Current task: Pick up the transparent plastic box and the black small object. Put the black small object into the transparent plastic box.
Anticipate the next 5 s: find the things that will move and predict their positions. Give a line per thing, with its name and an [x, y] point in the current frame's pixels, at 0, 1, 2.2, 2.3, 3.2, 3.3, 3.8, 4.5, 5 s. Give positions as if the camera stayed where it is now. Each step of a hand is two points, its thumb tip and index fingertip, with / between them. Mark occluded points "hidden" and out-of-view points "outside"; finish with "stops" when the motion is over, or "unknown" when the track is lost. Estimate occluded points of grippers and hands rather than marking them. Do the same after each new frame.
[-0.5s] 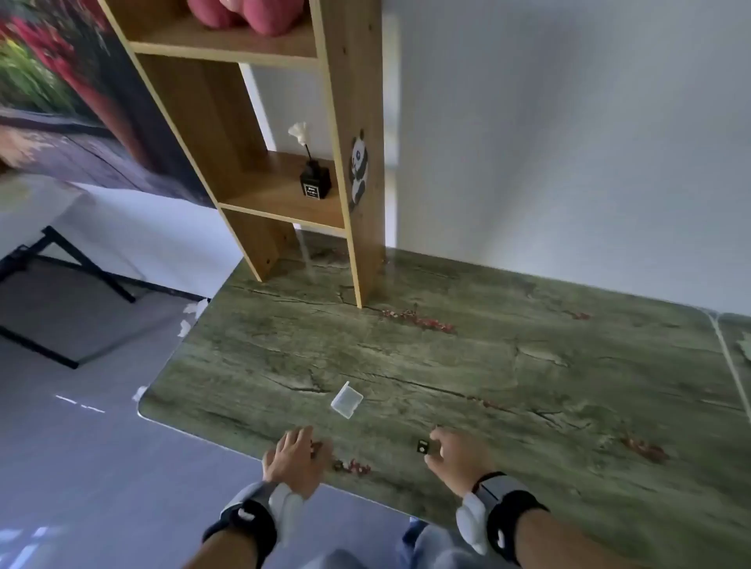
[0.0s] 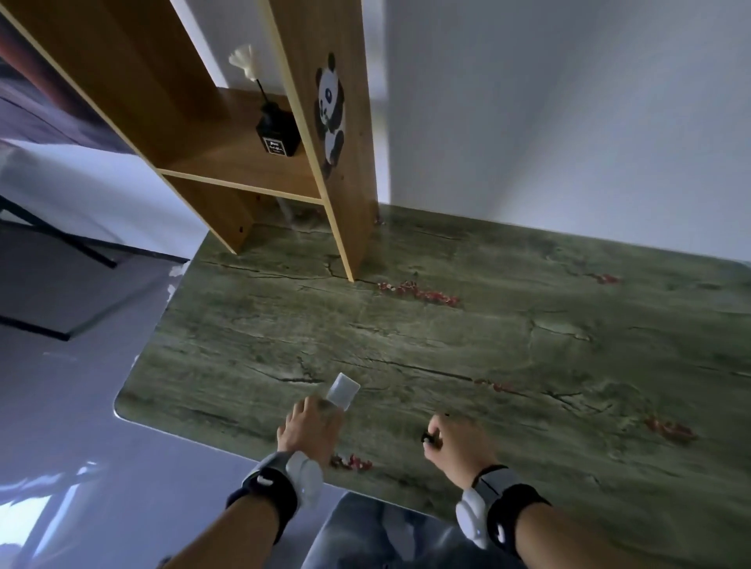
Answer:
transparent plastic box: [343, 391] [353, 399] [369, 394] [369, 391] [343, 389] [344, 390] [346, 398] [366, 406] [370, 400]
black memory card with white print: [428, 440] hidden [379, 415] [380, 410] [355, 401] [354, 402] [357, 410] [376, 420] [387, 416]
tiny black chip card: hidden [445, 417] [445, 417] [445, 417] [445, 417] [446, 417] [434, 412] [410, 402] [387, 401]
left hand: [339, 410]/[325, 409] [341, 402]/[330, 410] [370, 411]/[375, 409] [371, 410]/[378, 406] [347, 405]/[347, 402] [347, 406]/[348, 405] [348, 414]/[349, 412] [364, 422]/[365, 421] [380, 415]/[379, 413]
right hand: [426, 434]/[432, 430] [421, 440]/[424, 449] [386, 408]/[388, 424] [386, 404]/[388, 416] [443, 423]/[446, 410] [444, 417]/[445, 407] [435, 418]/[439, 422] [418, 406]/[417, 399] [391, 397]/[389, 397]

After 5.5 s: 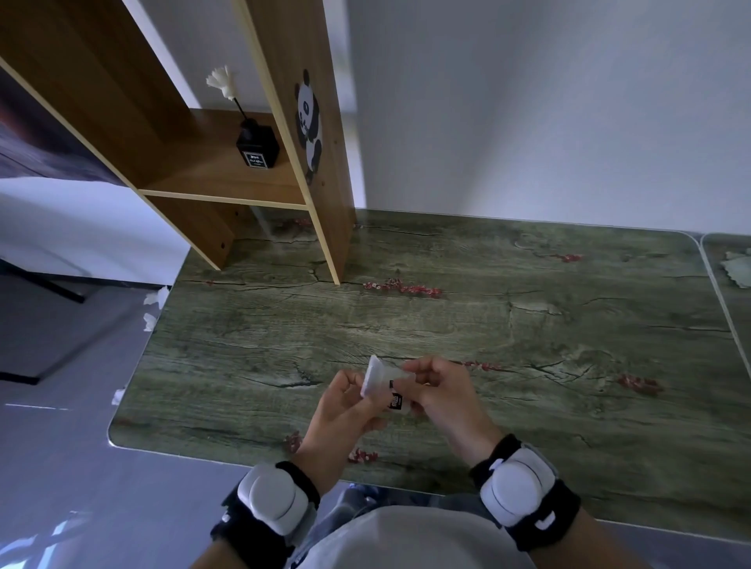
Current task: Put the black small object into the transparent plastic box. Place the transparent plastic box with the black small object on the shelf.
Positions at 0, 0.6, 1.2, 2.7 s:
transparent plastic box: [385, 381] [383, 391] [364, 373] [192, 174]
black memory card with white print: [395, 401] [376, 391] [357, 381] hidden
tiny black chip card: [392, 384] [384, 385] [372, 366] hidden
left hand: [389, 391]/[375, 394] [400, 392]/[379, 402] [382, 386]/[356, 363] [182, 173]/[186, 180]
right hand: [395, 382]/[402, 371] [396, 372]/[384, 389] [381, 377]/[379, 370] [205, 183]/[203, 179]

